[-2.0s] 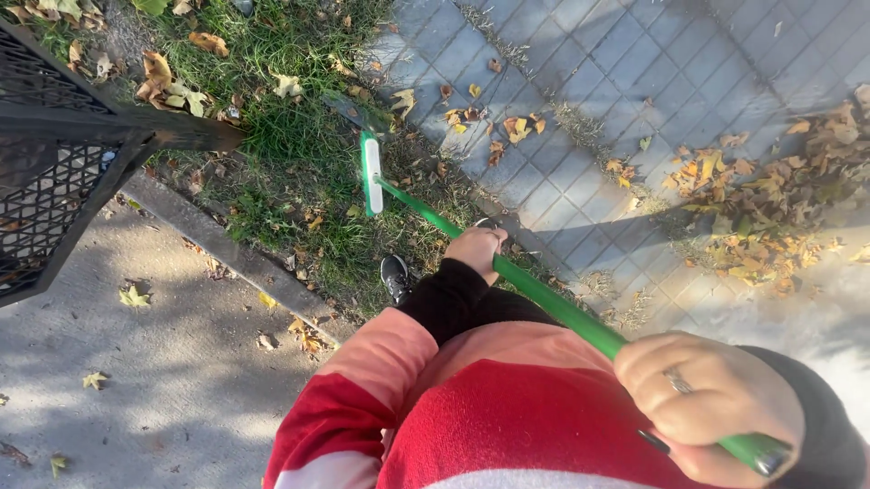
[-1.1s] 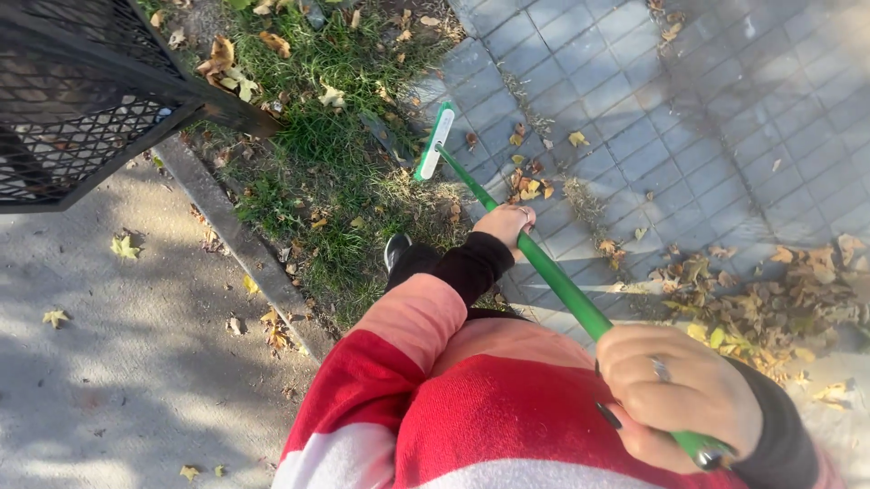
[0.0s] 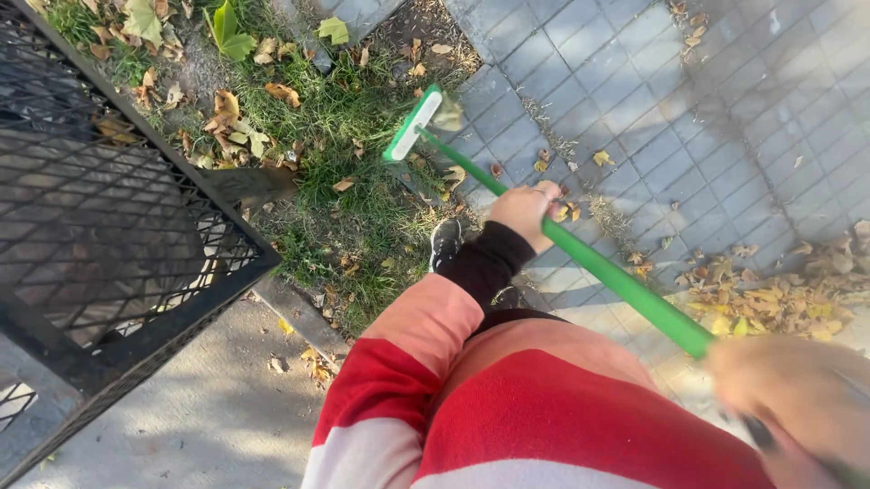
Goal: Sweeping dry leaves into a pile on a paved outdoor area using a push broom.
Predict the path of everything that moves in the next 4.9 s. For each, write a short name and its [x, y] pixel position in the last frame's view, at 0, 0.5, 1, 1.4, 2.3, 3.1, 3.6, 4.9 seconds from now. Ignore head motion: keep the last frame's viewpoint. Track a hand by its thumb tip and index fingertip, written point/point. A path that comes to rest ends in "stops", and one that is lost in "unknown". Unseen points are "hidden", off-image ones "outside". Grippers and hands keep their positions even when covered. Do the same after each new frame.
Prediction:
green push broom: [555, 232] [456, 239] [507, 205] [475, 134] [588, 249] [517, 187] [604, 268] [609, 281]
left hand: [550, 215]/[550, 206] [448, 218]/[448, 215] [502, 184]/[508, 177] [466, 126]/[467, 111] [588, 239]/[576, 240] [493, 193]/[494, 189] [598, 256]/[592, 253] [594, 264]/[587, 263]
right hand: [708, 373]/[701, 374] [604, 353]/[618, 351] [617, 406]/[641, 414] [576, 277]/[591, 280] [682, 454]/[699, 454] [597, 271]/[625, 275] [702, 483]/[725, 488] [716, 488]/outside

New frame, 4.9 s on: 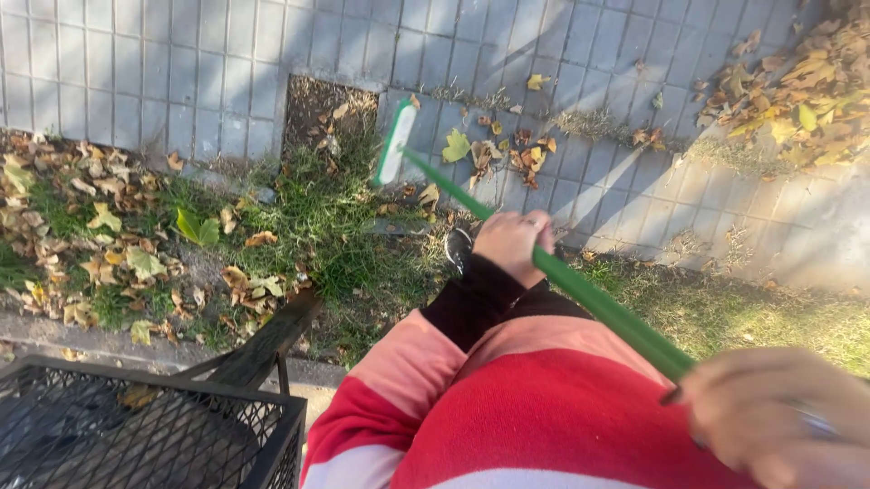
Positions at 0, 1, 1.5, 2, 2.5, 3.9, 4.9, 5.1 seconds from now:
green push broom: [546, 264] [565, 290] [702, 306] [701, 306] [720, 328] [804, 193] [668, 38] [641, 16]
small cluster of dry leaves: [514, 153] [514, 153] [550, 168] [579, 176] [579, 176] [627, 23] outside outside
left hand: [544, 238]/[538, 239] [542, 273]/[540, 265] [653, 269]/[652, 265] [640, 274]/[641, 262] [658, 291]/[647, 283] [747, 162]/[748, 145] [660, 17]/outside [602, 64]/[603, 54]
right hand: [724, 436]/[737, 443] [735, 429]/[771, 430] outside outside outside outside unknown

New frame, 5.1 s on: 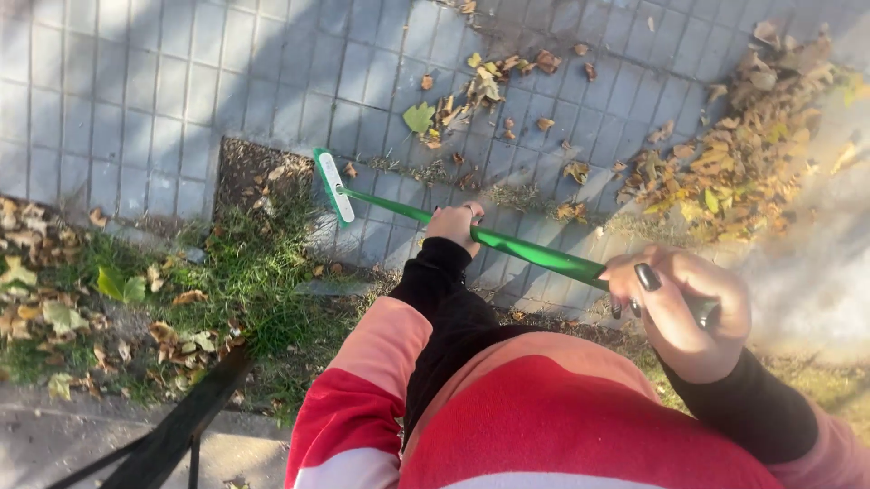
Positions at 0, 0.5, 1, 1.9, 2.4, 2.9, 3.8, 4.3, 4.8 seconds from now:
green push broom: [484, 238] [638, 244] [733, 342] [855, 348] outside outside outside outside outside
large pile of dry leaves: [734, 156] [734, 156] [734, 156] [734, 156] [734, 156] outside outside outside outside
left hand: [482, 227]/[484, 215] [608, 221]/[614, 210] [661, 307]/[657, 304] [758, 305]/[747, 303] [864, 397]/outside outside outside outside outside
right hand: [661, 286]/[658, 271] [824, 473]/outside outside outside outside outside outside outside outside

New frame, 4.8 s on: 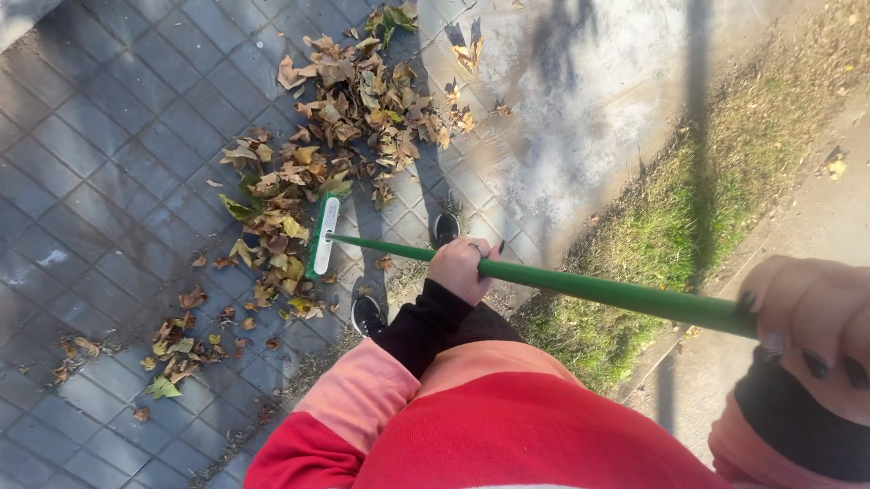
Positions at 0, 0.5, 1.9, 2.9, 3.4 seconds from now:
green push broom: [492, 269] [684, 93] outside outside outside
large pile of dry leaves: [324, 149] outside outside outside outside
left hand: [500, 248]/[483, 262] [659, 119]/[640, 133] outside outside/[515, 6] outside
right hand: [850, 334]/[835, 353] outside outside outside outside

